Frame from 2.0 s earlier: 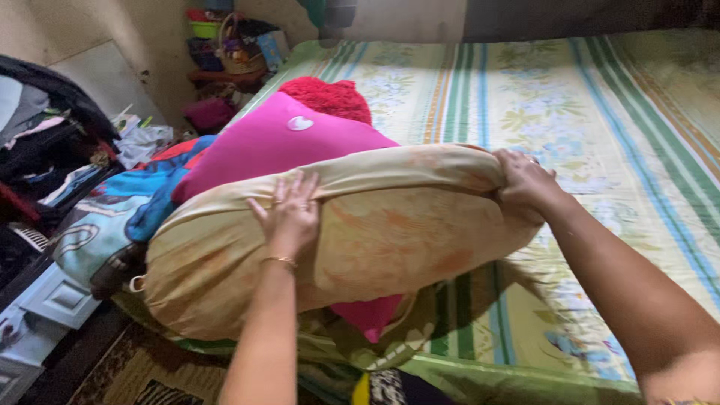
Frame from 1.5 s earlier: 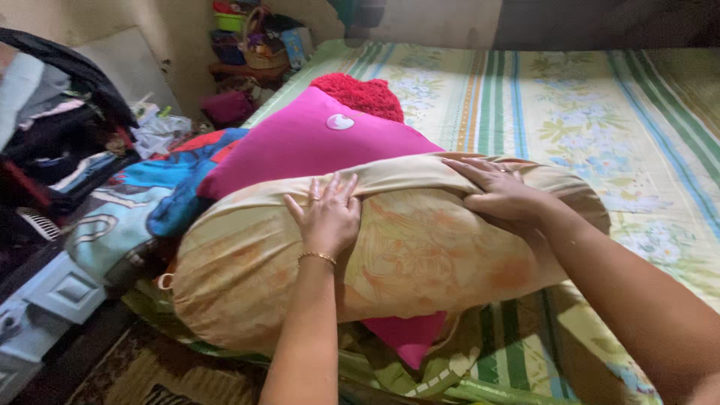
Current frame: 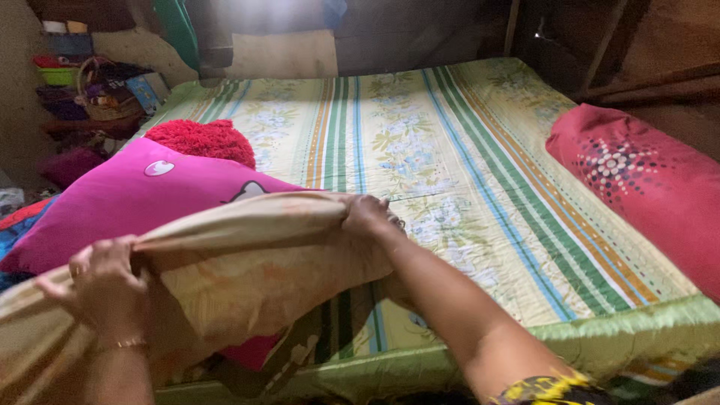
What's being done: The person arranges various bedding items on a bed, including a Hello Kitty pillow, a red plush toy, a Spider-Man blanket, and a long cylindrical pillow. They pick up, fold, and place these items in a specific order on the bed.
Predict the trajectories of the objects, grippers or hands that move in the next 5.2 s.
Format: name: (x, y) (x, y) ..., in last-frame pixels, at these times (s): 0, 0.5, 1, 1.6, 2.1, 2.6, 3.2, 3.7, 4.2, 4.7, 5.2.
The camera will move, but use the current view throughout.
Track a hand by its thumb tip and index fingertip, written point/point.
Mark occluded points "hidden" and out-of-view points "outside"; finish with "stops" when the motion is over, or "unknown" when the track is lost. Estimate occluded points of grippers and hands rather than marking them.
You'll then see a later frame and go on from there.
cream and orange floral bolster pillow: (191, 287) (349, 189) (456, 208) (452, 247) (459, 266) (473, 268) (459, 275) (458, 273) (462, 278) (470, 272) (465, 270)
left hand: (143, 256)/(129, 245) (303, 131)/(302, 120) (422, 158)/(422, 153) (397, 215)/(392, 202) (410, 262)/(399, 242) (432, 303)/(424, 268) (391, 272)/(377, 246) (429, 260)/(416, 233) (473, 281)/(460, 254) (368, 262)/(354, 245) (359, 255)/(347, 239)
right hand: (350, 224)/(339, 200) (502, 113)/(497, 101) (605, 148)/(598, 147) (442, 208)/(444, 188) (438, 263)/(447, 237) (429, 244)/(438, 216) (487, 214)/(503, 193) (520, 199)/(541, 178) (552, 223)/(578, 204) (429, 263)/(439, 234) (364, 286)/(371, 258)

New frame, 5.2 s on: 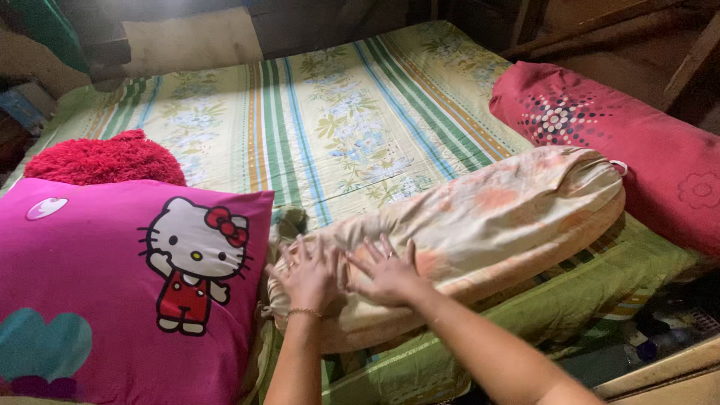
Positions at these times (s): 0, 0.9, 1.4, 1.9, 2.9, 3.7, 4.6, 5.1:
cream and orange floral bolster pillow: (450, 247) (460, 258) (456, 247) (470, 243) (468, 228) (473, 251) (460, 254) (465, 249)
left hand: (335, 250)/(319, 234) (349, 227)/(333, 221) (337, 241)/(318, 252) (345, 189)/(327, 199) (334, 293)/(334, 281) (390, 230)/(384, 204) (494, 209)/(476, 188) (376, 220)/(373, 202)
right hand: (346, 286)/(349, 252) (458, 179)/(462, 163) (494, 173)/(494, 165) (567, 132)/(563, 130) (410, 214)/(412, 186) (452, 196)/(457, 168) (565, 177)/(585, 162) (478, 202)/(488, 178)

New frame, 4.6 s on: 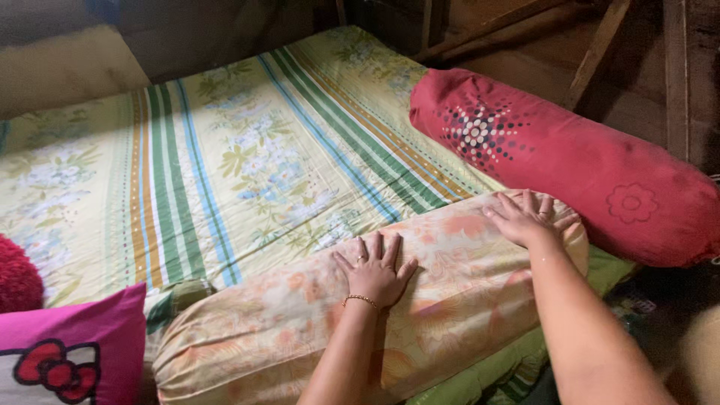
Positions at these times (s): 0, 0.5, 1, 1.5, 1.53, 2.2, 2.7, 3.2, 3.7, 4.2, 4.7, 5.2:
cream and orange floral bolster pillow: (388, 309) (391, 307) (394, 306) (398, 302) (397, 302) (408, 313) (401, 319) (386, 304) (389, 319) (362, 255) (372, 285) (383, 301)
left hand: (413, 261)/(394, 234) (285, 291)/(283, 267) (242, 315)/(227, 291) (242, 325)/(227, 303) (243, 324)/(226, 302) (258, 313)/(244, 293) (305, 305)/(288, 281) (262, 286)/(250, 282) (234, 299)/(230, 305) (188, 287)/(187, 292) (267, 264)/(250, 245) (326, 295)/(303, 271)
right hand: (482, 209)/(499, 188) (397, 251)/(406, 219) (283, 319)/(292, 271) (239, 379)/(246, 321) (240, 379)/(246, 321) (310, 290)/(321, 257) (373, 264)/(385, 236) (437, 210)/(446, 202) (456, 212)/(458, 213) (538, 151)/(545, 157) (382, 196)/(384, 177) (342, 275)/(347, 242)

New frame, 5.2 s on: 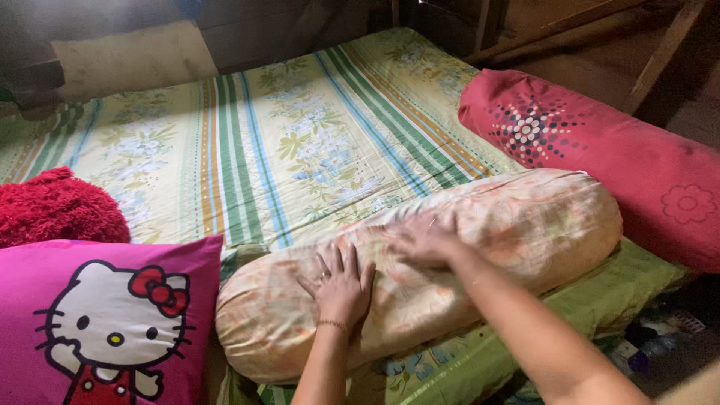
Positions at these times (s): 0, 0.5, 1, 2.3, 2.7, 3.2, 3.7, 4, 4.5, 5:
cream and orange floral bolster pillow: (425, 273) (423, 281) (418, 285) (432, 271) (433, 271) (432, 264) (429, 264) (428, 263) (422, 262) (409, 269)
left hand: (374, 264)/(351, 242) (411, 262)/(387, 239) (459, 254)/(438, 228) (294, 287)/(283, 270) (295, 289)/(282, 270) (319, 294)/(299, 271) (317, 296)/(297, 274) (315, 292)/(297, 271) (314, 288)/(296, 267) (312, 286)/(294, 264)
right hand: (388, 247)/(391, 219) (456, 230)/(468, 203) (510, 209)/(526, 185) (318, 288)/(329, 249) (294, 313)/(303, 274) (364, 276)/(372, 239) (398, 270)/(408, 238) (396, 270)/(406, 239) (400, 255)/(411, 223) (446, 248)/(461, 220)

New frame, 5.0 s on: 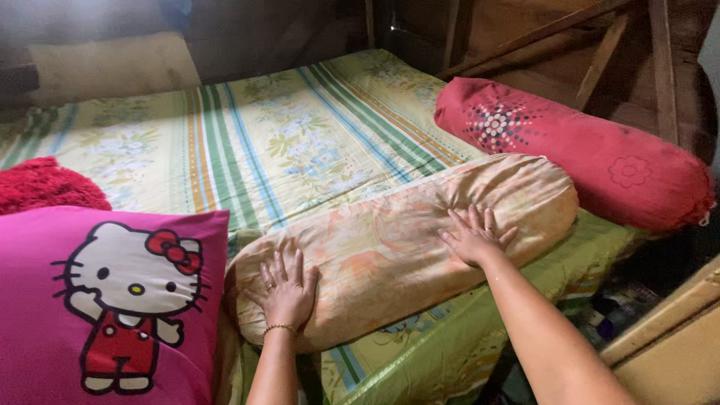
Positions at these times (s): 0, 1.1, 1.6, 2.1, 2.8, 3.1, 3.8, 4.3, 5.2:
cream and orange floral bolster pillow: (407, 253) (410, 261) (409, 267) (414, 256) (421, 268) (418, 258) (413, 250) (420, 253) (414, 264)
left hand: (315, 269)/(296, 251) (313, 275)/(293, 261) (393, 245)/(376, 227) (410, 229)/(391, 212) (308, 262)/(292, 267) (299, 217)/(286, 230) (310, 303)/(297, 290) (390, 252)/(375, 221) (476, 241)/(454, 214)
right hand: (440, 234)/(453, 209) (446, 206)/(456, 185) (481, 206)/(494, 186) (450, 196)/(459, 178) (475, 199)/(469, 193) (499, 160)/(494, 156) (430, 186)/(430, 164) (390, 238)/(389, 210) (494, 192)/(508, 173)

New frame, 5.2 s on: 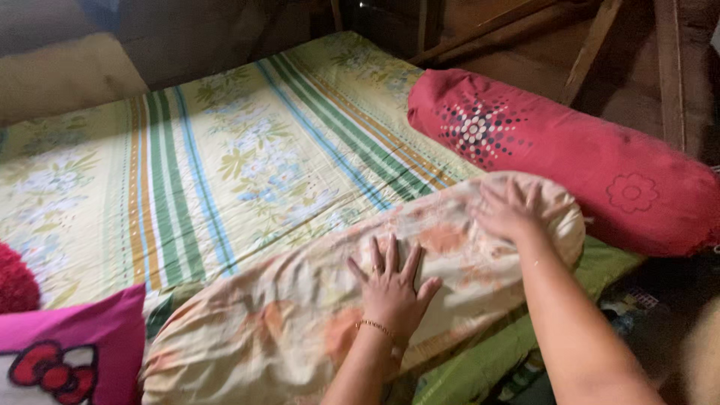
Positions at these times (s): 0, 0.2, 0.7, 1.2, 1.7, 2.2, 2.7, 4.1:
cream and orange floral bolster pillow: (377, 298) (378, 294) (390, 295) (381, 301) (392, 292) (392, 292) (386, 310) (343, 249)
left hand: (440, 279)/(417, 242) (443, 276)/(419, 242) (483, 279)/(461, 241) (372, 280)/(351, 253) (289, 279)/(274, 258) (264, 294)/(248, 274) (247, 316)/(229, 294) (198, 243)/(195, 238)
right hand: (465, 206)/(481, 181) (469, 213)/(484, 189) (503, 207)/(524, 187) (388, 259)/(394, 226) (331, 289)/(336, 249) (264, 338)/(270, 305) (308, 295)/(315, 258) (515, 147)/(510, 138)

